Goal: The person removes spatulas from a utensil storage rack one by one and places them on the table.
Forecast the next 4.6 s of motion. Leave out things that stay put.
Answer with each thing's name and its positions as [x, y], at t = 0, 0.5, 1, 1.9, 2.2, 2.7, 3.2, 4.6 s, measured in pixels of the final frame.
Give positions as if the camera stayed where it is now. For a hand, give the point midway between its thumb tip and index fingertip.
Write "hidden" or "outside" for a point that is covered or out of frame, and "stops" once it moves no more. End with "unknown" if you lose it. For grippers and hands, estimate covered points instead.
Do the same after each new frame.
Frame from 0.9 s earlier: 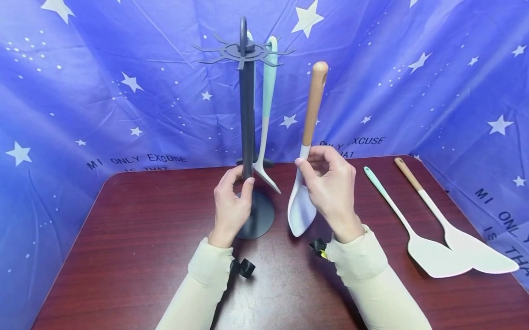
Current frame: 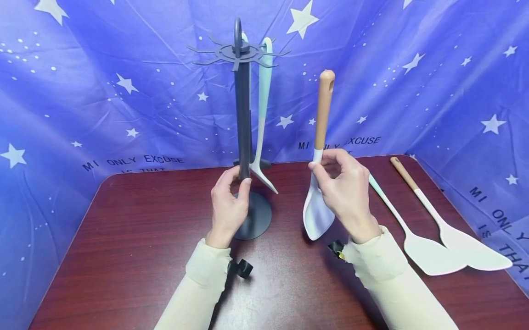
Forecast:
white spatula with wooden handle: [318, 157] [328, 162] [340, 168] [356, 176] [359, 178] [363, 187] [365, 193] [370, 208]
right hand: [322, 160] [333, 163] [344, 169] [361, 177] [365, 178] [369, 184] [371, 190] [375, 202]

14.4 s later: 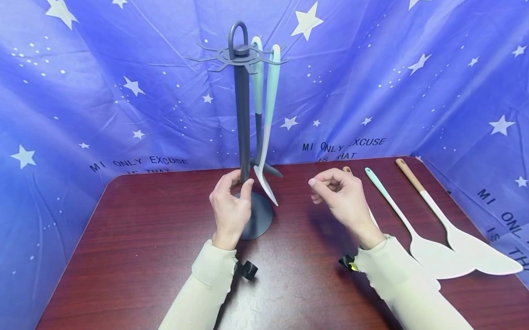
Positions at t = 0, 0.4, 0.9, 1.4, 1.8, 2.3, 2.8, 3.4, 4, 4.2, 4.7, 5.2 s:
right hand: [320, 183] [317, 179] [311, 178] [305, 177] [297, 174] [288, 171] [282, 164] [275, 160] stops

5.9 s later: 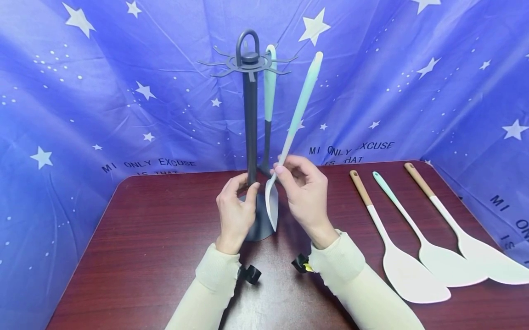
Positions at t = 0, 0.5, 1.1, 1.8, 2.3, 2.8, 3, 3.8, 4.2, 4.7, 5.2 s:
white spatula with mint handle: [288, 143] [298, 149] [308, 154] [309, 166] [315, 171] [318, 178] [320, 182] [327, 190] [332, 193] [333, 197] [337, 202]
right hand: [284, 165] [291, 171] [303, 175] [306, 185] [313, 189] [319, 193] [322, 195] [330, 201] [334, 202] [338, 205] [342, 208]

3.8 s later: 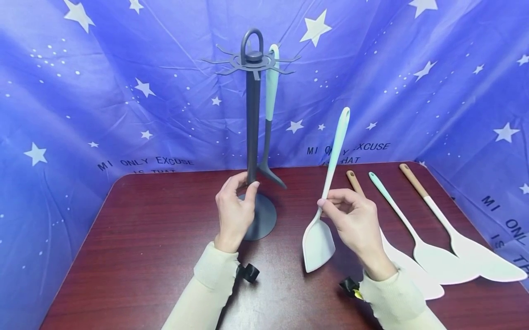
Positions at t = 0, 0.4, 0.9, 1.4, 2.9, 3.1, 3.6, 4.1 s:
white spatula with mint handle: [326, 190] [331, 192] [332, 196] [335, 201] [338, 217] [340, 219] [342, 225] [344, 231]
right hand: [329, 200] [333, 201] [337, 204] [340, 207] [345, 221] [345, 222] [346, 225] [348, 231]

